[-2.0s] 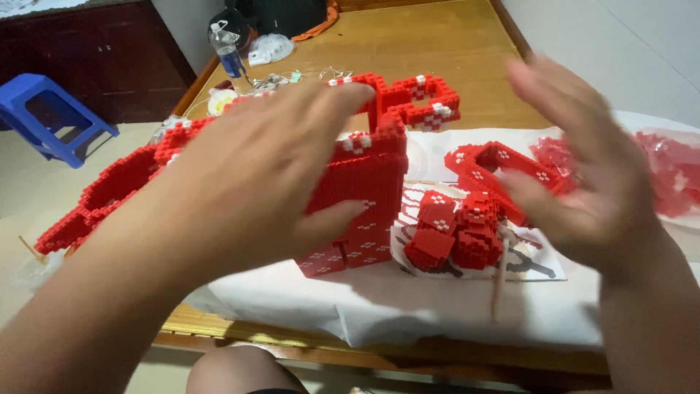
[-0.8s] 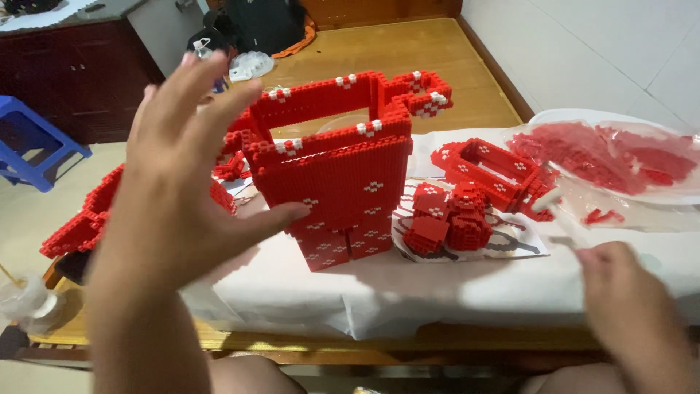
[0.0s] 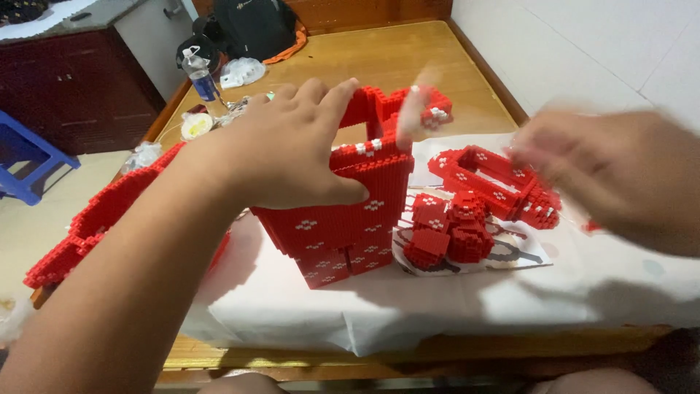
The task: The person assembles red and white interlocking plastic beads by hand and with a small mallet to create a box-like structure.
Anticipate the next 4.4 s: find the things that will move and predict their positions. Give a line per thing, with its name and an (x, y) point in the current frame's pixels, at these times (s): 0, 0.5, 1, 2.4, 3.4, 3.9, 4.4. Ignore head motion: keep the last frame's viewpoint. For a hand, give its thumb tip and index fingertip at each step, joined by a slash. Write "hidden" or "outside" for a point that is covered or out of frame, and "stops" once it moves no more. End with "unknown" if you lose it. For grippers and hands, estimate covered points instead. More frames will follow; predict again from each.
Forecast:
small white mallet: (443, 126) (447, 38) (432, 68) hidden (458, 145) (466, 143) (443, 63)
left hand: (366, 193)/(354, 81) (366, 196)/(354, 83) (365, 197)/(355, 81) (357, 195)/(413, 110) (363, 215)/(389, 114) stops
right hand: (563, 132)/(551, 133) (587, 128)/(570, 139) (569, 117)/(551, 141) (624, 106)/(607, 132) (581, 198)/(539, 156) (554, 168)/(548, 185) (563, 150)/(542, 164)

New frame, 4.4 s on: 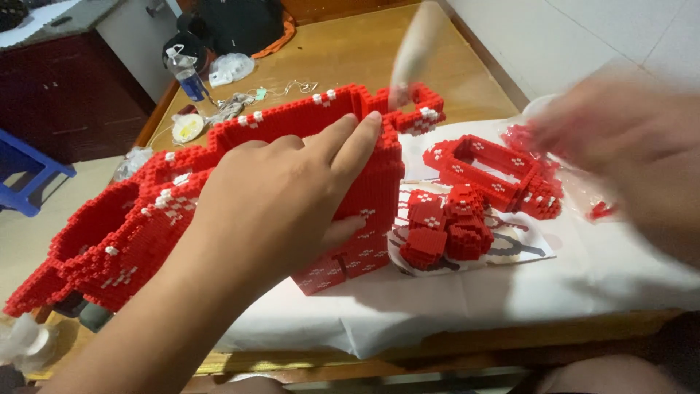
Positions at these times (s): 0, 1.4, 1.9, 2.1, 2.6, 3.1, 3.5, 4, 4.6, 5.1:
small white mallet: (432, 49) (401, 67) (365, 68) (468, 52) (557, 37) (585, 259) (645, 255) (566, 345) hidden (156, 384)
tall red and white bead box structure: (326, 188) (304, 195) (294, 201) (294, 201) (306, 200) (291, 329) (325, 314) (269, 259) (263, 121) (239, 73)
left hand: (352, 223)/(369, 114) (248, 237)/(196, 167) (251, 237)/(191, 171) (251, 236)/(190, 171) (272, 238)/(204, 186) (166, 372)/(176, 351) outside/(267, 374) outside/(182, 314) (186, 258)/(221, 111) (189, 151)/(238, 38)
right hand: (568, 142)/(545, 156) (442, 107)/(426, 136) (367, 170)/(360, 199) (456, 112)/(448, 146) (583, 141)/(615, 139) outside outside unknown

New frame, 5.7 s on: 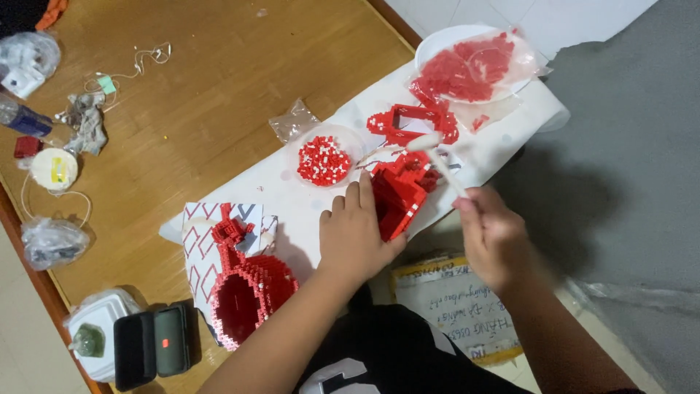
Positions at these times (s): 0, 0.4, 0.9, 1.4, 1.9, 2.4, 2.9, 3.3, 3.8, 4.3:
small white mallet: (440, 165) (415, 176) (417, 168) (395, 180) (394, 189) (383, 226) (381, 220) (365, 239) (409, 260) (438, 266)
tall red and white bead box structure: (396, 197) (396, 198) (390, 206) (380, 216) (377, 219) (387, 214) stops
left hand: (405, 237)/(361, 175) (407, 235)/(363, 177) (395, 216)/(356, 178) (349, 203)/(354, 209) (351, 204)/(363, 212) (333, 258)/(322, 243) (341, 262)/(343, 253) (334, 261)/(343, 260) (333, 261)/(343, 261) (343, 271)/(341, 258)
right hand: (463, 200)/(459, 207) (448, 204)/(448, 205) (446, 198)/(444, 205) (427, 205)/(422, 207) (417, 217)/(415, 217) (423, 247)/(414, 253) (401, 249)/(397, 253) (403, 265)/(403, 270) (423, 285)/(417, 278) (437, 287)/(431, 279)

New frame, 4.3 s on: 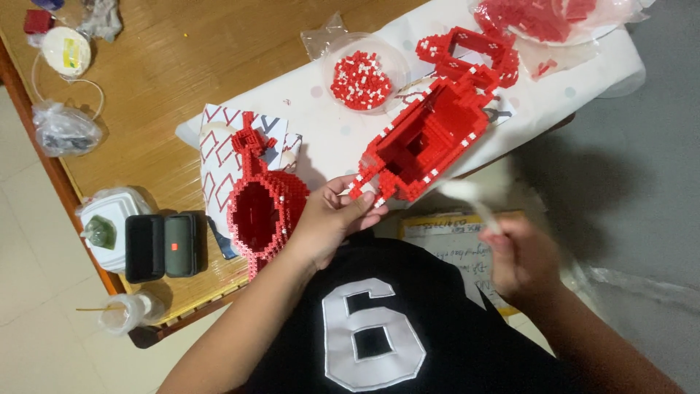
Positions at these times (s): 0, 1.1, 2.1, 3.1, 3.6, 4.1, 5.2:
small white mallet: (480, 207) (503, 187) (476, 18) (527, 17) (546, 36) (491, 76) (500, 72)
tall red and white bead box structure: (427, 140) (410, 135) stops
left hand: (373, 191)/(369, 179) (372, 170)/(337, 139) (321, 96)/(331, 133) (345, 104)/(331, 141) (405, 92)/(393, 119) (433, 44)/(423, 99) (410, 70)/(400, 115)
right hand: (472, 230)/(468, 219) (504, 207)/(495, 205) (479, 29)/(486, 75) (493, 51)/(498, 70) (512, 90)/(506, 90) (525, 119)/(508, 134) (516, 134)/(496, 139)

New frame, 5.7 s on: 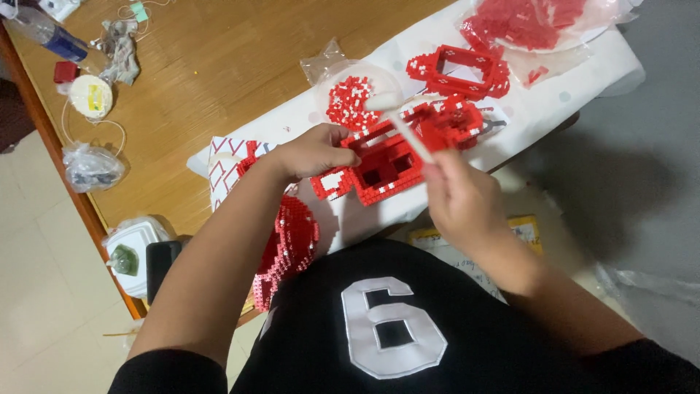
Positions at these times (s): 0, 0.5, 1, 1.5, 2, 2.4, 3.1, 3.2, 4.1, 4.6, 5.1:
small white mallet: (402, 129) (380, 147) (479, 93) (458, 107) (503, 129) (479, 174) (490, 181) (477, 171) (429, 217) (434, 203) (402, 200)
left hand: (355, 164)/(361, 155) (354, 165)/(358, 157) (383, 156)/(376, 126) (395, 139)/(397, 120) (411, 145)/(398, 98) (415, 187)/(410, 164) (414, 186)/(404, 170) (412, 187)/(404, 168) (366, 211)/(335, 149) (341, 199)/(301, 142) (319, 184)/(323, 181)
right hand: (420, 169)/(426, 169) (414, 178)/(415, 174) (509, 135)/(495, 144) (465, 153)/(466, 157) (531, 173)/(516, 183) (506, 212)/(497, 212) (502, 213)/(494, 218) (510, 212)/(499, 213) (455, 243)/(452, 238) (460, 231)/(453, 232) (422, 224)/(419, 221)

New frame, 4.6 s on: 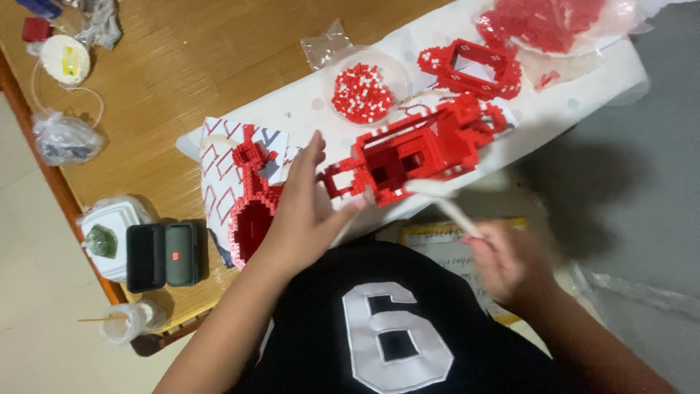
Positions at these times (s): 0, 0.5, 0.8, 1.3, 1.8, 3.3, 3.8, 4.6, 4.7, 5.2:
small white mallet: (448, 208) (417, 203) (381, 209) (368, 173) (411, 166) (515, 196) (512, 188) (524, 119) (505, 115) (460, 125)
tall red and white bead box structure: (416, 151) (415, 148) (412, 148) (414, 147) (411, 149) (422, 151) (434, 142) (424, 144) (421, 146) (413, 148)
left hand: (358, 201)/(317, 136) (328, 179)/(331, 175) (327, 179)/(329, 175) (326, 179)/(330, 176) (333, 174)/(334, 171) (353, 176)/(307, 137) (438, 191)/(412, 101) (420, 200)/(377, 89) (404, 199)/(366, 114) (397, 198)/(364, 126)
right hand: (475, 239)/(467, 239) (437, 230)/(434, 226) (421, 236)/(421, 226) (399, 209)/(404, 205) (435, 203)/(435, 198) (527, 234)/(514, 236) (524, 226)/(517, 225) (542, 169)/(527, 178) (508, 165)/(505, 174) (470, 171)/(470, 183)

